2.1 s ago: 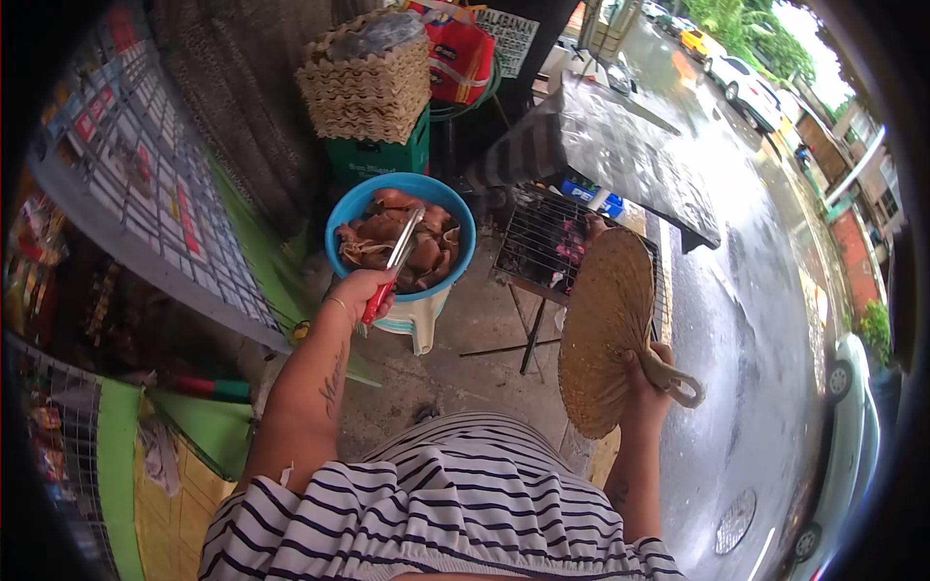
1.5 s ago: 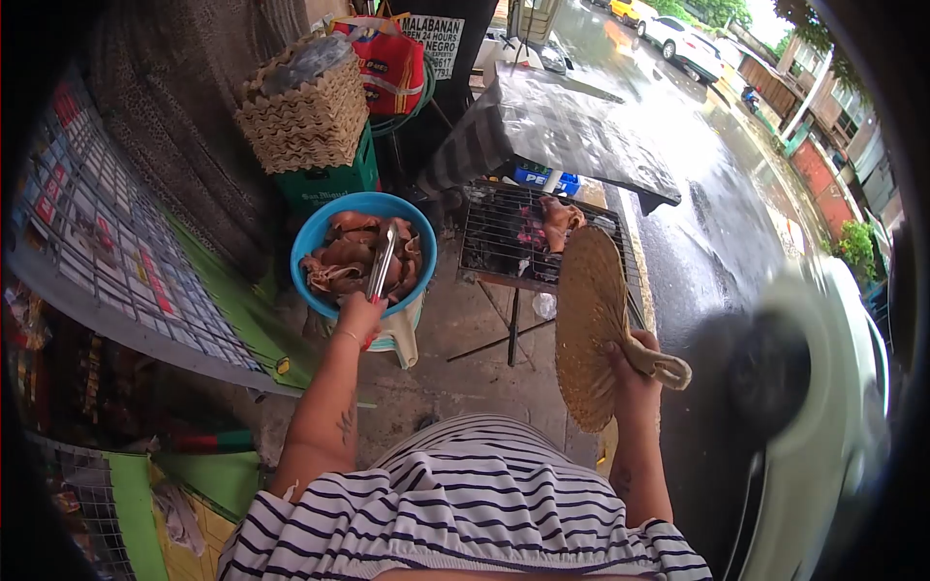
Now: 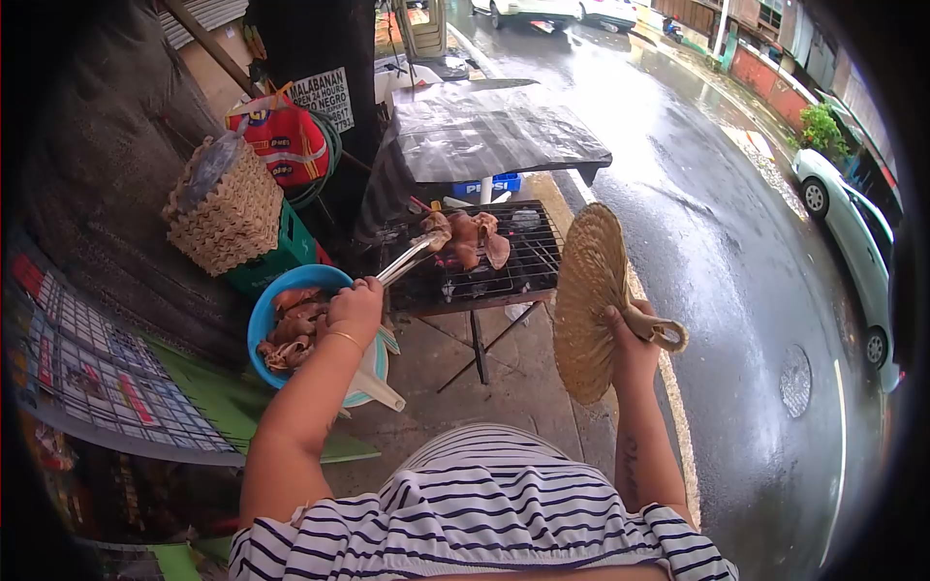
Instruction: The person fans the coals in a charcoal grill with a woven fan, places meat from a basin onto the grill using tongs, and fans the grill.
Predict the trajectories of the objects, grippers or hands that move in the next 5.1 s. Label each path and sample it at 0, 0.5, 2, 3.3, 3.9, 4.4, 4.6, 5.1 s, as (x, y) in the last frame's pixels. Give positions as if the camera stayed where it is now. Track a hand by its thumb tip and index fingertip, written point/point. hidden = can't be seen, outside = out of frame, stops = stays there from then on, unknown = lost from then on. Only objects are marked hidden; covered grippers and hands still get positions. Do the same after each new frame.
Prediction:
woven hand fan: (593, 304) (558, 250) (566, 293) (520, 293) (519, 242) (436, 311) (494, 344) (533, 392)
metal tongs with red handles: (403, 263) (413, 269) (403, 296) (384, 264) (296, 342) (301, 355) stops
left hand: (367, 299)/(364, 282) (381, 297)/(378, 281) (391, 321)/(390, 326) (378, 306)/(360, 300) (307, 369)/(283, 359) (272, 557)/(254, 542) outside outside
right hand: (606, 310)/(617, 308) (536, 278)/(551, 267) (575, 288)/(587, 286) (515, 304)/(531, 291) (497, 304)/(507, 277) (481, 358)/(494, 344) (508, 361)/(525, 345) (584, 389)/(592, 358)

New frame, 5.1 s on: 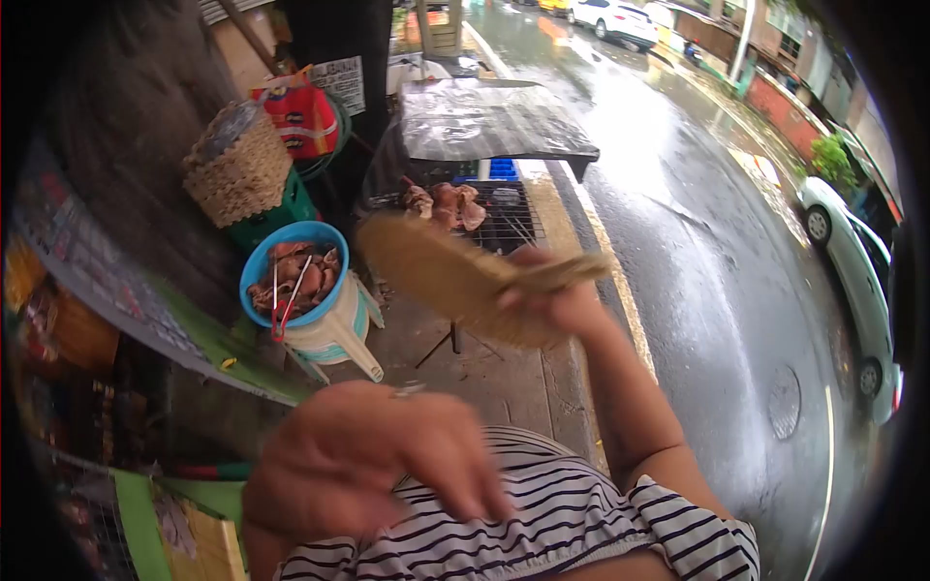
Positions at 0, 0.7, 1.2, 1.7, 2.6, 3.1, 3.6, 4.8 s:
woven hand fan: (458, 282) (413, 285) (363, 234) (319, 187) (413, 235) (354, 270) (435, 229) (333, 314)
left hand: (417, 506)/(473, 500) (412, 327)/(388, 284) (524, 337)/(533, 326) (391, 230)/(389, 213) (368, 255)/(370, 241) (349, 360)/(363, 305) (314, 472)/(314, 469) (314, 445)/(312, 445)
right hand: (504, 281)/(516, 260) (403, 369)/(401, 318) (460, 506)/(413, 478) (532, 469)/(497, 450) (536, 351)/(537, 334) (401, 330)/(411, 281) (444, 227)/(445, 214) (381, 311)/(382, 291)

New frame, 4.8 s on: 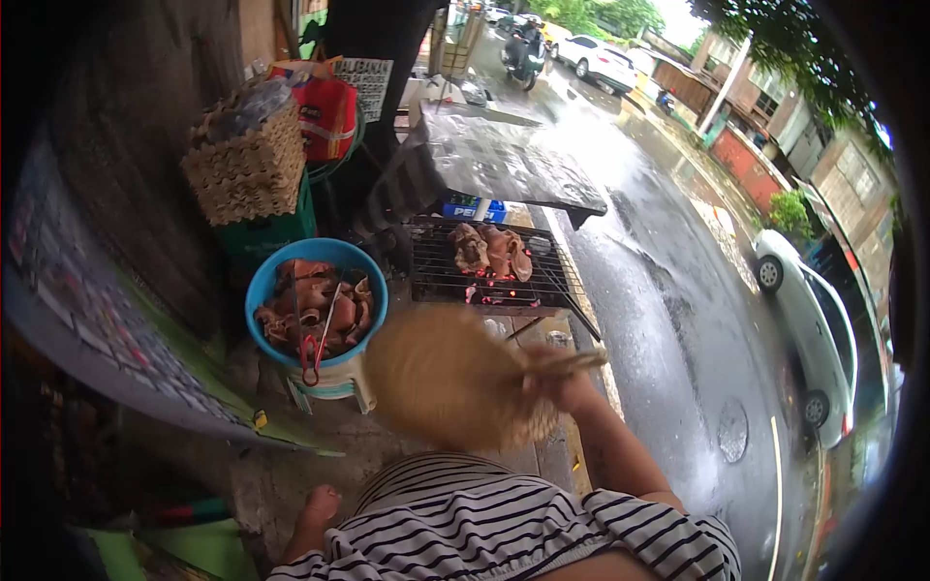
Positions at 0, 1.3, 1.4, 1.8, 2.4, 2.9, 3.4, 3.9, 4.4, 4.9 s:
woven hand fan: (453, 378) (490, 344) (586, 303) (501, 344) (608, 303) (596, 334) (603, 271) (564, 312) (568, 311) (554, 341)
metal tongs with red handles: (312, 331) (312, 331) (312, 331) (312, 331) (312, 331) (312, 331) (312, 331) (312, 331) (314, 311) (446, 287)
left hand: (339, 496)/(333, 494) (340, 489)/(334, 489) (339, 494)/(334, 493) (342, 489)/(335, 490) (360, 482)/(354, 481) (436, 475)/(428, 473) (446, 500)/(437, 501) (385, 384)/(374, 374) (326, 348)/(296, 337) (443, 340)/(427, 338)
right hand: (522, 379)/(519, 357) (556, 349)/(556, 329) (560, 336)/(566, 315) (541, 355)/(540, 340) (589, 331)/(595, 323) (622, 343)/(620, 328) (611, 318)/(611, 303) (604, 321)/(600, 309) (576, 331)/(578, 312) (578, 366)/(579, 349)

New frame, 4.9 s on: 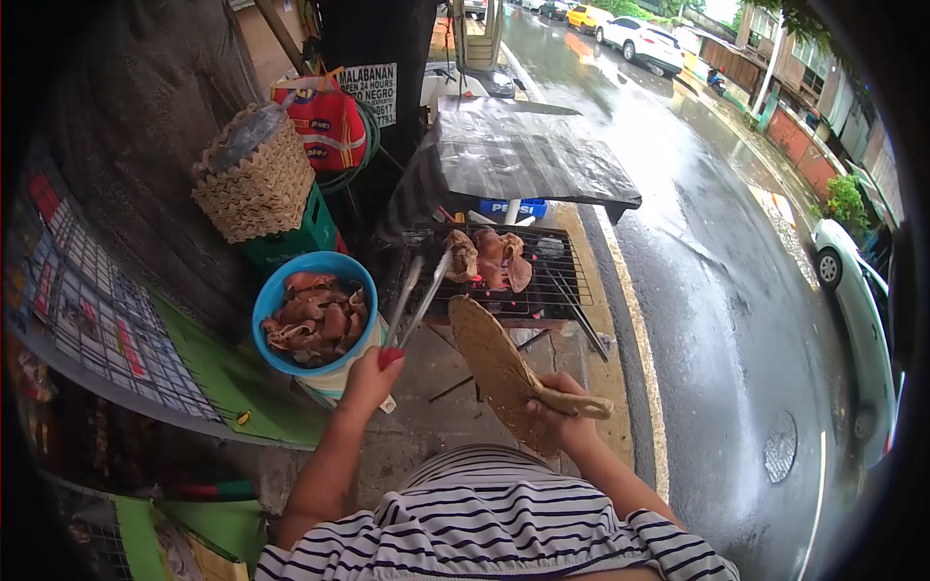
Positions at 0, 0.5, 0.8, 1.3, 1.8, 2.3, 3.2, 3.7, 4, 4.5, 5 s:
woven hand fan: (501, 375) (557, 385) (568, 382) (564, 375) (558, 312) (523, 343) (517, 390) (511, 379) (564, 368) (602, 375) (582, 361)
metal tongs with red handles: (411, 305) (458, 270) (444, 267) (452, 273) (408, 283) (383, 351) (321, 365) (314, 365) (410, 361) (472, 340) (464, 337)
small piece of meat: hidden hidden hidden hidden hidden hidden hidden (312, 314) (434, 290) (491, 288) (484, 289)
left hand: (399, 361)/(388, 357) (456, 310)/(441, 309) (445, 312)/(437, 318) (442, 313)/(434, 316) (409, 329)/(403, 328) (397, 407)/(397, 412) (323, 394)/(309, 392) (323, 402)/(327, 411) (400, 393)/(409, 395) (450, 362)/(481, 371) (458, 368)/(458, 381)
right hand: (527, 407)/(534, 386) (573, 407)/(580, 390) (582, 404)/(589, 388) (579, 393)/(588, 377) (551, 363)/(557, 336) (564, 367)/(572, 348) (541, 409)/(544, 389) (535, 397)/(541, 377) (587, 379)/(596, 366) (630, 386)/(633, 378) (611, 370)/(615, 359)

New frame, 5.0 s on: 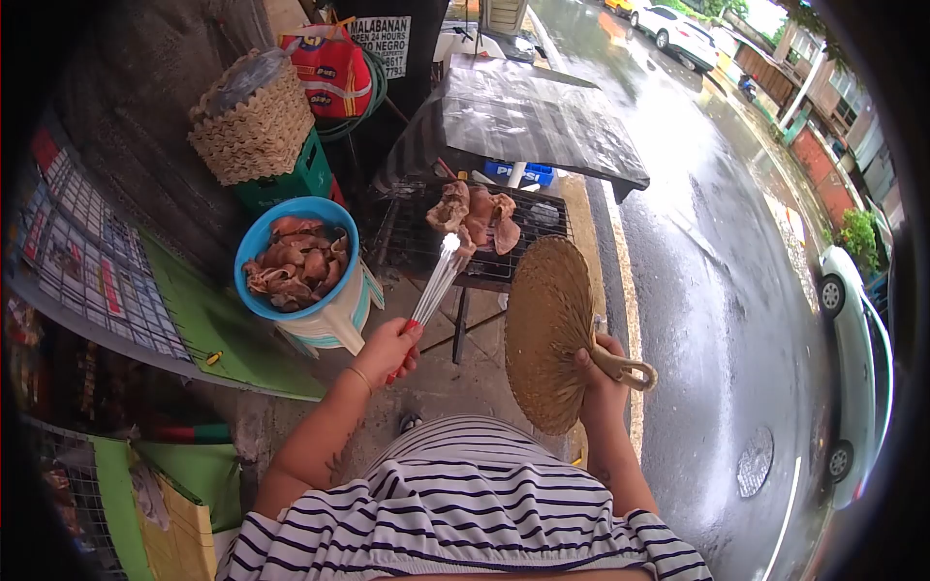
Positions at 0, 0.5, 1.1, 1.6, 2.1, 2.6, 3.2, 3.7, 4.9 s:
woven hand fan: (551, 336) (542, 334) (538, 331) (527, 290) (479, 306) (515, 324) (542, 309) (535, 305) (606, 323)
metal tongs with red handles: (433, 293) (429, 288) (399, 249) (410, 251) (300, 274) (311, 243) (306, 253) (318, 251) (452, 281)
long reddish piece of meat: (296, 225) (296, 225) (296, 225) (296, 225) (296, 225) (296, 225) (296, 222) (324, 187) (502, 252)
left hand: (422, 325)/(422, 339) (418, 331)/(415, 344) (389, 287)/(377, 291) (398, 293)/(381, 291) (303, 285)/(309, 296) (313, 237)/(320, 241) (321, 258)/(321, 260) (324, 303)/(318, 299) (410, 317)/(411, 292)
right hand: (581, 351)/(588, 340) (575, 348)/(580, 338) (570, 348)/(577, 339) (549, 324)/(562, 302) (517, 330)/(526, 313) (545, 343)/(563, 333) (546, 344)/(566, 332) (547, 340)/(565, 325) (614, 344)/(627, 333)

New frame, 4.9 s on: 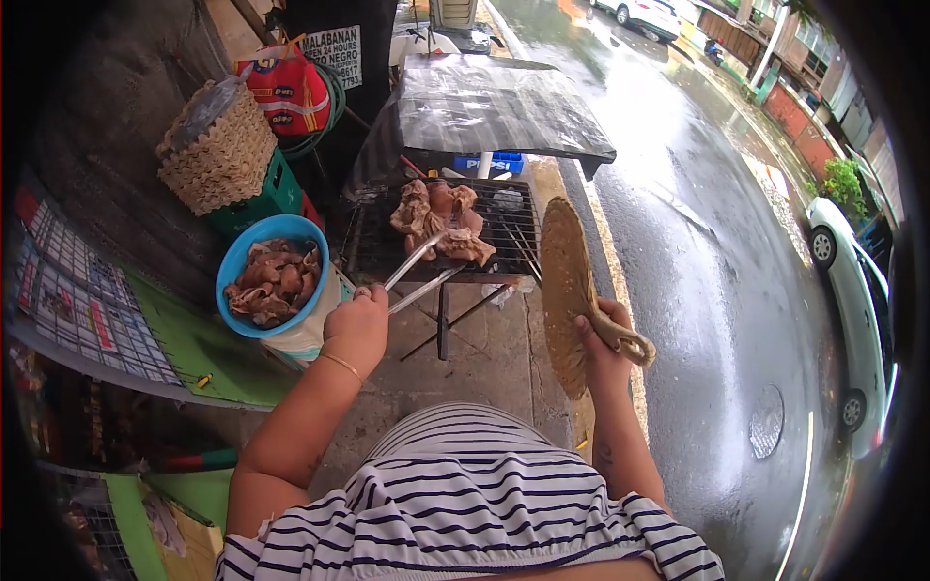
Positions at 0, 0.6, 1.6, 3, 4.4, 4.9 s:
woven hand fan: (567, 298) (415, 303) (496, 274) (367, 375) (440, 336) (331, 407)
metal tongs with red handles: (411, 276) (292, 307) (266, 296) stops
left hand: (373, 316)/(371, 292) (318, 353)/(295, 353) (301, 330)/(286, 312) (331, 545)/(327, 545) (290, 484)/(285, 482) (302, 471)/(295, 469)
right hand: (577, 318)/(591, 305) (476, 310)/(480, 287) (461, 347)/(486, 319) (397, 437)/(401, 419) (420, 356)/(437, 347) (372, 423)/(372, 398)

